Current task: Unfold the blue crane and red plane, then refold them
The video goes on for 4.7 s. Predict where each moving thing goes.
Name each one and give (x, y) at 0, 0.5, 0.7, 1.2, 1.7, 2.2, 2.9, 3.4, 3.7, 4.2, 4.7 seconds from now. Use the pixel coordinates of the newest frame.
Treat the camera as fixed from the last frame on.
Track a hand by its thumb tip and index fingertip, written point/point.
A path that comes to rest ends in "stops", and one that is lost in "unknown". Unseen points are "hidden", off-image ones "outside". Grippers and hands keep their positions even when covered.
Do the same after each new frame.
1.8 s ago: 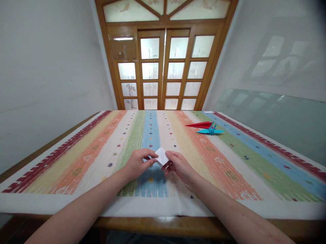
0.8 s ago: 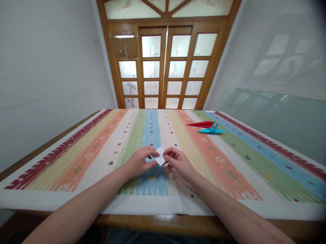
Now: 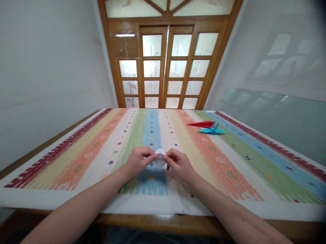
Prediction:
left hand: (158, 156)/(157, 160) (158, 152)/(158, 148) (159, 153)/(161, 150) (161, 155)/(155, 159) (156, 151)/(154, 161) (156, 148)/(157, 153) (156, 152)/(155, 147) (160, 158)/(160, 153) (157, 156)/(160, 147) (161, 156)/(162, 154) (160, 153)/(158, 157)
right hand: (163, 157)/(165, 162) (164, 153)/(164, 147) (163, 152)/(163, 146) (160, 155)/(159, 156) (162, 153)/(162, 158) (165, 157)/(161, 155) (164, 155)/(163, 143) (162, 155)/(163, 156) (163, 160)/(161, 159) (163, 157)/(159, 153) (164, 154)/(162, 156)

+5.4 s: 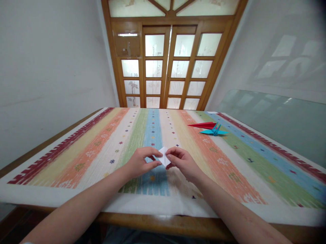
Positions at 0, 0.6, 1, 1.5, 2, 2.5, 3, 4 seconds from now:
left hand: (160, 163)/(163, 157) (161, 162)/(163, 158) (156, 155)/(157, 154) (160, 158)/(160, 160) (160, 157)/(161, 152) (160, 153)/(161, 153) (160, 156)/(162, 153) (154, 154)/(160, 154)

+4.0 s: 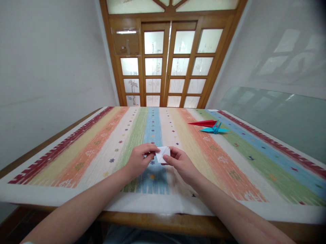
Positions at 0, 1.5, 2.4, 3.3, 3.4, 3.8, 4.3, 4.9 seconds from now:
left hand: (154, 153)/(159, 153) (160, 157)/(159, 156) (150, 147)/(149, 148) (155, 151)/(154, 146) (154, 151)/(156, 145) (152, 151)/(158, 150) (155, 153)/(159, 151) (155, 158)/(157, 156)
right hand: (163, 157)/(161, 152) (163, 156)/(163, 156) (170, 151)/(170, 148) (167, 156)/(164, 155) (167, 156)/(164, 155) (170, 157)/(163, 157) (165, 162)/(162, 155) (168, 161)/(168, 162)

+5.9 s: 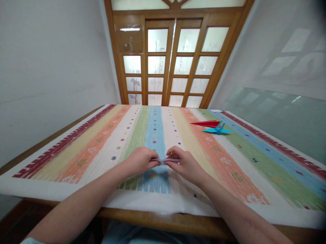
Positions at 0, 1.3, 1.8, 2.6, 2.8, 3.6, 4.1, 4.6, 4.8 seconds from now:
white origami paper boat: (164, 161) (166, 148) (167, 147) (160, 153) (161, 154) (160, 154) (158, 153) stops
left hand: (160, 164)/(157, 166) (158, 153)/(158, 142) (158, 147)/(156, 139) (157, 148)/(157, 145) (156, 148)/(159, 147) (157, 146)/(159, 147) (153, 142)/(156, 147) stops
right hand: (166, 163)/(166, 158) (169, 151)/(170, 150) (169, 154)/(168, 148) (165, 157)/(163, 147) (168, 157)/(162, 148) (170, 149)/(168, 144) (168, 156)/(166, 147) (167, 158)/(165, 156) (167, 158)/(164, 158)

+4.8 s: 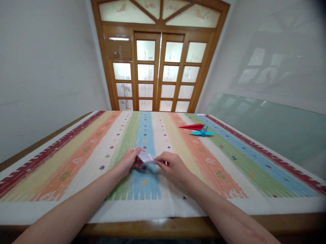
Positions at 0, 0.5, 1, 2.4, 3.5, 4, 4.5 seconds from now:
white origami paper boat: (146, 158) (156, 142) (178, 126) stops
left hand: (142, 148)/(145, 153) (137, 145)/(139, 146) (140, 147)/(143, 149) (149, 162)/(149, 152) (119, 136)/(117, 133) (120, 136)/(117, 134) (118, 136)/(117, 136)
right hand: (157, 163)/(154, 163) (166, 149)/(162, 150) (181, 129)/(180, 129) (175, 146)/(177, 149) (185, 136)/(187, 139) stops

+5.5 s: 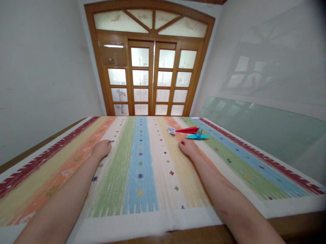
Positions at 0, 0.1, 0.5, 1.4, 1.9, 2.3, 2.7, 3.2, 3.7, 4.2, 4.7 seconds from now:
white origami paper boat: (172, 130) (172, 130) (172, 130) (170, 131) (160, 138) (148, 153) (147, 160) (143, 161) (142, 166) (144, 180) (140, 183)
left hand: (110, 145)/(111, 142) (109, 145)/(110, 142) (110, 144)/(110, 143) (110, 144)/(110, 144) (125, 148)/(125, 143) (142, 156)/(143, 153) (141, 158)/(141, 161) (136, 151)/(133, 156) (133, 152)/(131, 157) (144, 170)/(150, 168) (149, 174)/(150, 175)
right hand: (179, 143)/(181, 146) (178, 144)/(180, 145) (178, 141)/(179, 139) (175, 135)/(175, 135) (170, 141)/(169, 143) (162, 157)/(160, 159) (159, 167)/(157, 168) (161, 166)/(159, 168) (160, 169)/(158, 171) (160, 170)/(157, 171) (159, 171)/(156, 174)

